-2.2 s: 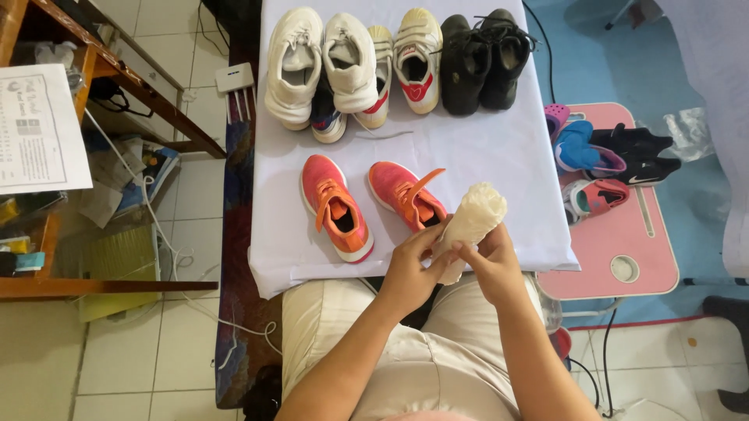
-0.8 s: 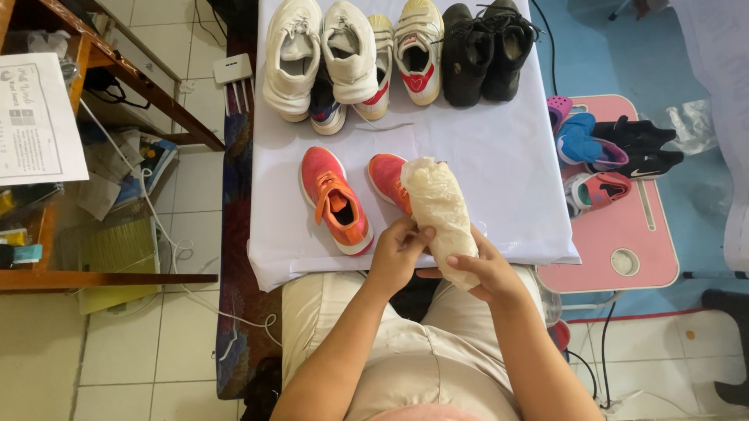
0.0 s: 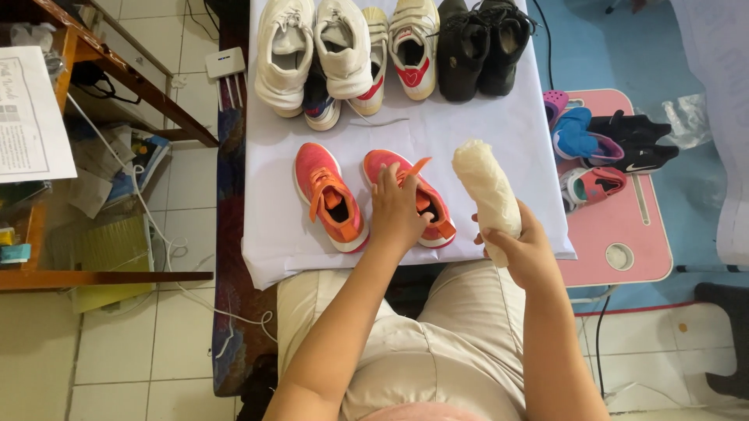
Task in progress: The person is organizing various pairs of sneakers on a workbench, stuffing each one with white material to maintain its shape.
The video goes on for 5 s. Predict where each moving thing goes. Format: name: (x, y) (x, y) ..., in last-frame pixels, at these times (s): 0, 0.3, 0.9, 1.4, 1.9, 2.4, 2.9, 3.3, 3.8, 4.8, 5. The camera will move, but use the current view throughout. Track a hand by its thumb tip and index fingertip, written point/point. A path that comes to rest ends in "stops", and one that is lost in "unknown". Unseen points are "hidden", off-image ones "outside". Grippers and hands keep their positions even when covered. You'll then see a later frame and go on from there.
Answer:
white stuffing wad: (489, 199) (485, 205) (451, 218) (433, 221) (430, 219) (471, 222) (433, 227) (423, 218) (425, 211) (425, 223) (427, 221)
left hand: (429, 218)/(417, 191) (423, 202)/(414, 191) (420, 193)/(411, 194) (420, 197)/(414, 195) (422, 197)/(416, 196) (423, 195)/(415, 192) (425, 197)/(418, 194) (425, 208)/(416, 188) (418, 203)/(410, 194) (412, 208)/(399, 186) (413, 207)/(408, 189)
right hand: (484, 233)/(495, 197) (485, 242)/(495, 199) (489, 257)/(467, 215) (466, 248)/(449, 227) (457, 245)/(446, 225) (526, 247)/(486, 216) (470, 251)/(457, 234) (436, 240)/(441, 222) (435, 221)/(437, 221) (431, 255)/(428, 205) (464, 272)/(421, 221)

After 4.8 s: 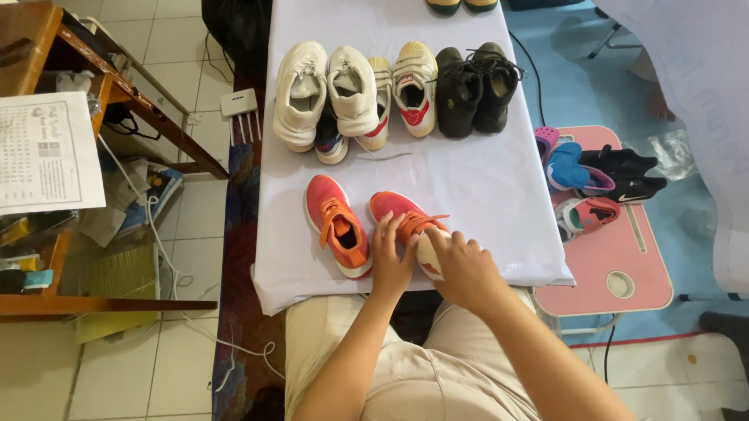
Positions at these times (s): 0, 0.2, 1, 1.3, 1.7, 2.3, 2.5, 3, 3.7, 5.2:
white stuffing wad: (428, 249) (430, 247) (432, 251) (430, 246) (434, 252) (436, 249) (430, 261) (425, 270) (436, 277) hidden
pink and orange sneaker: (411, 228) (411, 229) (411, 227) (410, 228) (412, 231) (412, 231) (414, 213) (432, 211) (437, 217) (430, 214)
left hand: (416, 234)/(403, 214) (417, 234)/(412, 217) (414, 231)/(413, 225) (415, 232)/(415, 225) (426, 240)/(399, 220) (446, 245)/(408, 226) (435, 253)/(398, 213) (431, 264)/(409, 207) (432, 260)/(410, 210) (440, 262)/(413, 212)
right hand: (435, 279)/(430, 232) (466, 295)/(425, 246) (459, 260)/(433, 258) (452, 253)/(428, 253) (452, 256)/(425, 247) (449, 237)/(444, 226) (445, 258)/(443, 239) (436, 259)/(465, 210) (443, 259)/(462, 213) (430, 266)/(454, 209)

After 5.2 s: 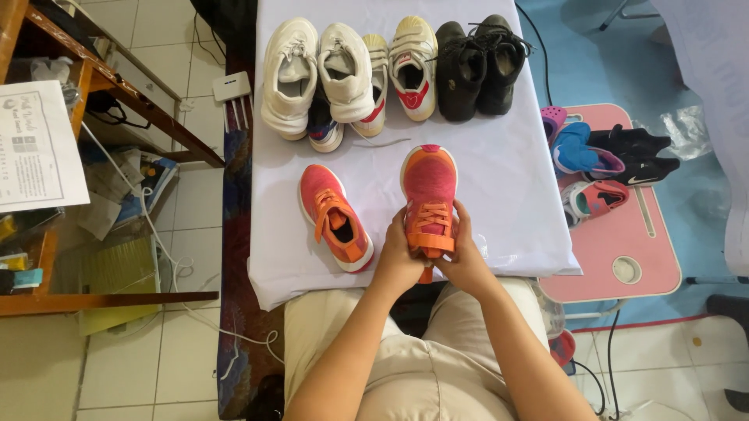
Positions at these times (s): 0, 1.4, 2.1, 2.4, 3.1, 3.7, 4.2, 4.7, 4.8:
white stuffing wad: hidden hidden hidden hidden (428, 255) (423, 246) (419, 238) stops
left hand: (440, 255)/(411, 203) (428, 246)/(407, 218) (426, 245)/(405, 207) (427, 243)/(403, 206) (427, 240)/(403, 215) (424, 236)/(407, 218) (416, 245)/(399, 208) (416, 241)/(397, 201) (417, 241)/(397, 199)
right hand: (430, 259)/(455, 199) (420, 247)/(455, 208) (429, 248)/(454, 207) (422, 240)/(448, 210) (436, 238)/(442, 232) (437, 233)/(443, 229) (432, 240)/(446, 226) stops

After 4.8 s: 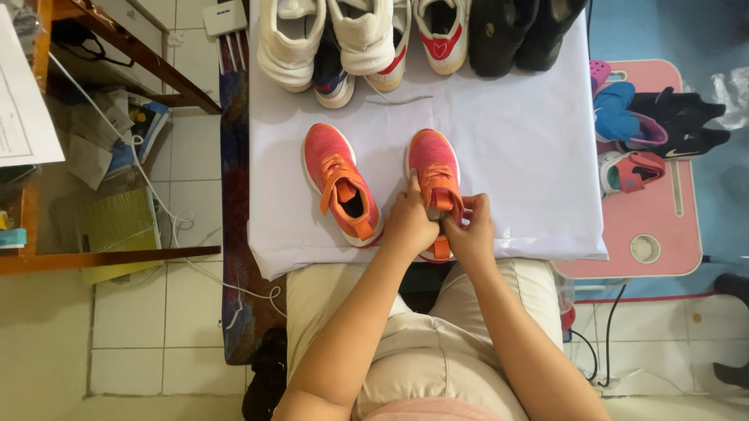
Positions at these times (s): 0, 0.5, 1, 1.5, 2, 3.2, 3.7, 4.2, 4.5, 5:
white stuffing wad: (435, 215) (451, 215) (434, 207) (439, 212) (443, 208) hidden hidden hidden hidden hidden
pink and orange sneaker: (435, 187) (460, 199) (454, 193) (463, 217) (472, 220) (465, 212) (466, 219) (462, 214) stops
left hand: (432, 221)/(413, 172) (462, 274)/(441, 192) (446, 240)/(413, 190) (448, 247)/(422, 198) (449, 244)/(409, 180) (466, 247)/(450, 192) (456, 253)/(459, 202) (456, 242)/(448, 195) stops
right hand: (443, 217)/(463, 206) (468, 215)/(489, 205) (450, 223)/(473, 192) (459, 219)/(464, 199) (475, 206)/(467, 204) (485, 188)/(487, 177) (488, 186)/(496, 171) (476, 199)/(473, 193) (474, 205)/(469, 200) (467, 215)/(465, 211)

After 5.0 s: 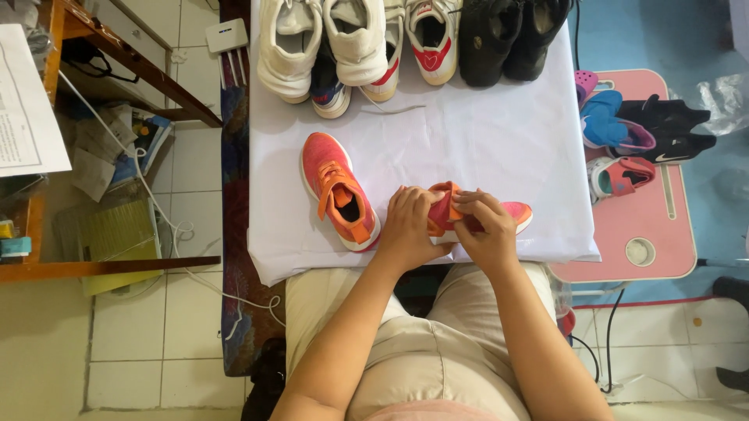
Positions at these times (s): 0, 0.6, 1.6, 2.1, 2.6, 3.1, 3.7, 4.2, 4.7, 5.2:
pink and orange sneaker: (456, 214) (456, 213) (458, 215) (458, 214) (458, 214) (459, 217) (461, 222) (449, 198) (450, 195) (448, 202)
left hand: (449, 247)/(443, 198) (450, 244)/(440, 196) (447, 243)/(442, 198) (442, 238)/(441, 197) (444, 235)/(441, 197) (443, 237)/(449, 196) (452, 234)/(438, 220) (446, 234)/(437, 226) (446, 224)/(441, 226) (419, 213)/(414, 190)
right hand: (460, 215)/(457, 211) (450, 218)/(454, 220) (442, 214)/(448, 210) (449, 219)/(447, 207) (447, 220)/(451, 198) (446, 223)/(451, 206) (449, 238)/(459, 228) (451, 230)/(461, 216) (457, 227)/(465, 213) (479, 224)/(470, 231)

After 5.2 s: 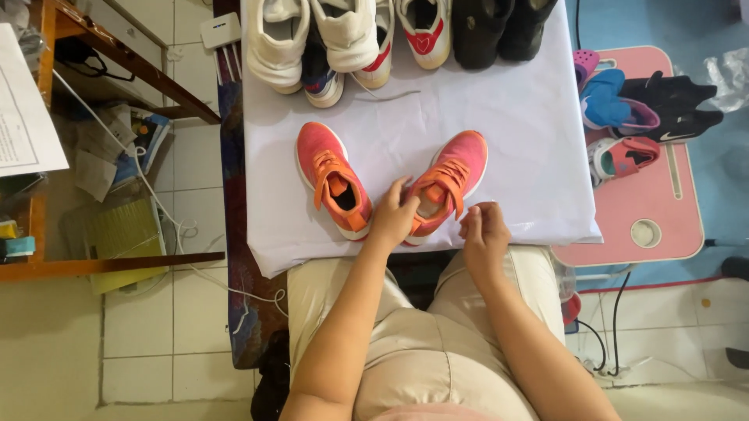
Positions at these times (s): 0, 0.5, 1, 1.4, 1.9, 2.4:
white stuffing wad: (429, 207) (442, 215) hidden hidden hidden hidden
pink and orange sneaker: (446, 186) (449, 157) (428, 166) (438, 170) (427, 172) (424, 182)
left hand: (417, 199)/(412, 176) (431, 214)/(421, 180) (452, 215)/(398, 166) (458, 220)/(411, 167) (455, 232)/(420, 171) (446, 211)/(396, 161)
right hand: (478, 207)/(470, 215) (446, 214)/(477, 190) (450, 216)/(468, 193) (460, 218)/(477, 199) (449, 222)/(468, 203) (477, 212)/(472, 200)

